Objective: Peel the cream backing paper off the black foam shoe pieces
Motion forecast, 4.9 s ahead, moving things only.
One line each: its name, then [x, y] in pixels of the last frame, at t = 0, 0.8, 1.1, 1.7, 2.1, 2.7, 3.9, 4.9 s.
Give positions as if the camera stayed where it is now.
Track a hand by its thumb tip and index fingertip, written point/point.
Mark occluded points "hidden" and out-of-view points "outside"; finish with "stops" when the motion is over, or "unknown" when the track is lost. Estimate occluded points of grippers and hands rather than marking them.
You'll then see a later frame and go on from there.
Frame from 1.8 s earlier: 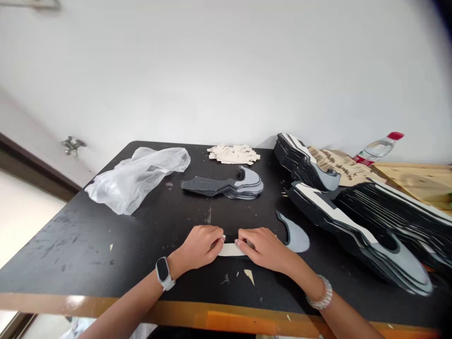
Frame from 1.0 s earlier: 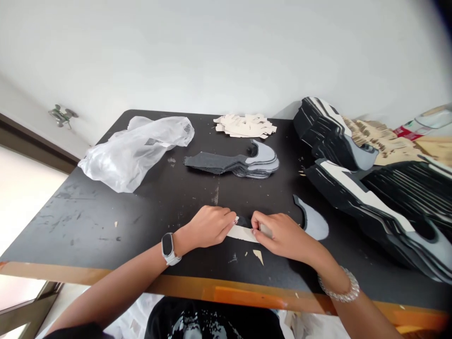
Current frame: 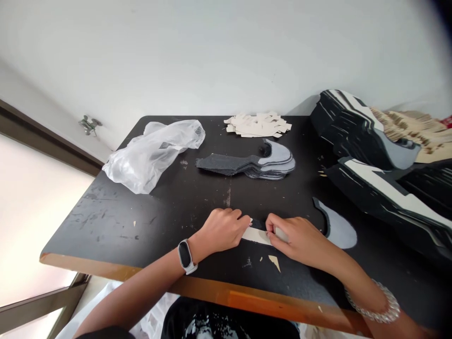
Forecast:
black foam shoe piece with grey curved end: [297, 233] [300, 232] [297, 235] [294, 237] [283, 242] [277, 234] stops
cream adhesive strip: [263, 237] [264, 236] [274, 240] [267, 250] [279, 261] [266, 244] stops
left hand: [246, 224]/[239, 228] [246, 219]/[234, 220] [253, 235]/[260, 220] [255, 246]/[261, 226] [249, 260]/[249, 233] [238, 233]/[232, 239] stops
right hand: [271, 232]/[273, 235] [269, 233]/[275, 226] [278, 231]/[287, 230] [262, 253]/[272, 258] [302, 261]/[321, 267] [280, 240]/[293, 245] [276, 231]/[287, 239] [281, 233]/[290, 238]

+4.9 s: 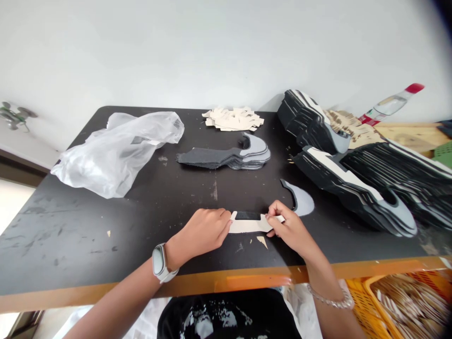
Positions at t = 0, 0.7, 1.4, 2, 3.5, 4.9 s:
cream adhesive strip: [254, 225] [253, 225] [251, 226] [251, 224] [263, 221] [252, 221]
left hand: [230, 222]/[223, 227] [231, 222]/[225, 226] [222, 223]/[209, 232] [227, 215]/[234, 199] [253, 243]/[259, 230] [275, 249]/[276, 225]
right hand: [265, 215]/[273, 218] [261, 215]/[272, 219] [262, 215]/[271, 220] [262, 215]/[274, 220] [278, 215]/[283, 212] [275, 211]/[278, 214]

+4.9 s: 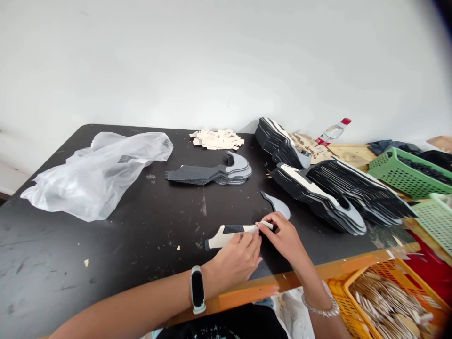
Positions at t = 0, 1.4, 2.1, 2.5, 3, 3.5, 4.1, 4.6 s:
black foam shoe piece with grey curved end: [254, 232] [260, 230] [260, 230] [261, 229] [276, 227] [320, 196] [322, 192] [322, 192]
cream adhesive strip: [240, 234] [242, 229] [243, 228] [244, 228] [250, 222] [302, 183] stops
left hand: [262, 258]/[261, 235] [261, 257]/[259, 234] [262, 257]/[260, 234] [254, 248]/[259, 235] [260, 259]/[268, 253] [247, 225]/[252, 214] [197, 179]/[198, 166] [203, 176]/[202, 167]
right hand: [260, 222]/[262, 225] [268, 226]/[270, 224] [270, 222]/[270, 224] [266, 225]/[263, 219] [288, 228]/[288, 228] [328, 194]/[333, 194] [223, 150]/[225, 145] [214, 142]/[213, 134]

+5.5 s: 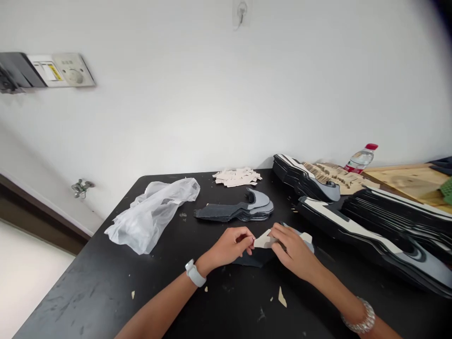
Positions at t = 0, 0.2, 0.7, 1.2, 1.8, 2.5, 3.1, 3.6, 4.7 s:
cream adhesive strip: [267, 239] [262, 234] [265, 241] [261, 240] [261, 245] [263, 249] [264, 244] [260, 239] [274, 221]
large tan backing paper strip: hidden hidden hidden hidden hidden hidden [253, 251] [253, 249] [189, 264]
left hand: [257, 237]/[254, 245] [251, 234]/[249, 246] [252, 244]/[249, 253] [252, 251]/[251, 256] [250, 246]/[248, 254] [251, 249]/[249, 257] [251, 249]/[247, 258] [255, 252]/[250, 260] [200, 224]/[200, 251]
right hand: [275, 239]/[274, 246] [269, 237]/[264, 240] [258, 248]/[254, 234] [256, 252]/[250, 241] [253, 254]/[248, 244] [256, 256]/[249, 250] [269, 244]/[263, 246] [269, 237]/[267, 245] [292, 218]/[290, 222]

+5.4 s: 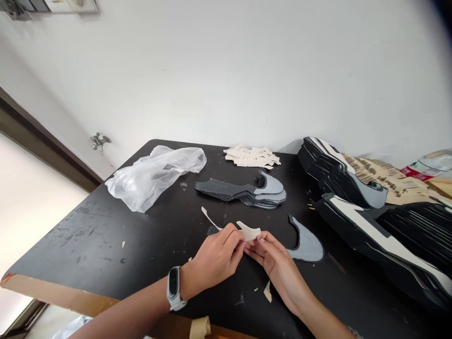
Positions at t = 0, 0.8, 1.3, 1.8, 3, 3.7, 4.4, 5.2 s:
cream adhesive strip: [239, 231] [239, 230] [241, 232] [243, 231] [259, 237] [260, 239] stops
left hand: [242, 244]/[245, 245] [241, 243]/[243, 244] [238, 242]/[241, 245] [242, 260]/[229, 270] [244, 241]/[251, 243] [243, 240]/[247, 246] [244, 244]/[252, 248] [244, 243]/[248, 248]
right hand: [259, 236]/[257, 242] [260, 233]/[260, 239] [260, 235]/[258, 239] [270, 229]/[270, 231] [251, 243]/[245, 240] [249, 247]/[246, 245] stops

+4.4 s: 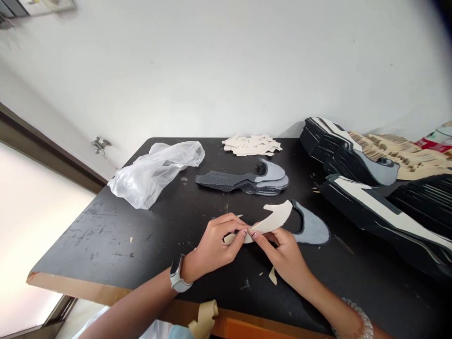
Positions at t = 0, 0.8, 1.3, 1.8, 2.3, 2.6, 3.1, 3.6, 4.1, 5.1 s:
black foam shoe piece with grey curved end: [271, 234] [271, 234] [271, 234] [271, 234] [271, 234] [263, 235] [259, 235] [267, 249] [264, 245] [262, 247]
cream adhesive strip: [263, 225] [263, 226] [263, 227] [264, 219] [308, 217] [287, 217] [260, 225] [254, 248] [248, 249] [248, 250]
small tan backing paper strip: hidden hidden [246, 233] [215, 198] [212, 284] [205, 300] stops
left hand: [245, 232]/[252, 235] [244, 231]/[248, 236] [240, 226]/[241, 232] [203, 190]/[203, 195] [227, 278]/[241, 273] [246, 238]/[247, 227] [231, 224]/[232, 217] [233, 239]/[240, 218] [230, 232]/[238, 231] [235, 245]/[233, 234]
right hand: [251, 234]/[249, 233] [251, 234]/[248, 233] [252, 233]/[249, 233] [262, 221]/[256, 229] [294, 220]/[289, 196] [279, 209]/[267, 204] [260, 225]/[255, 229] [253, 244]/[251, 249] [248, 245]/[244, 246] [246, 246]/[247, 248]

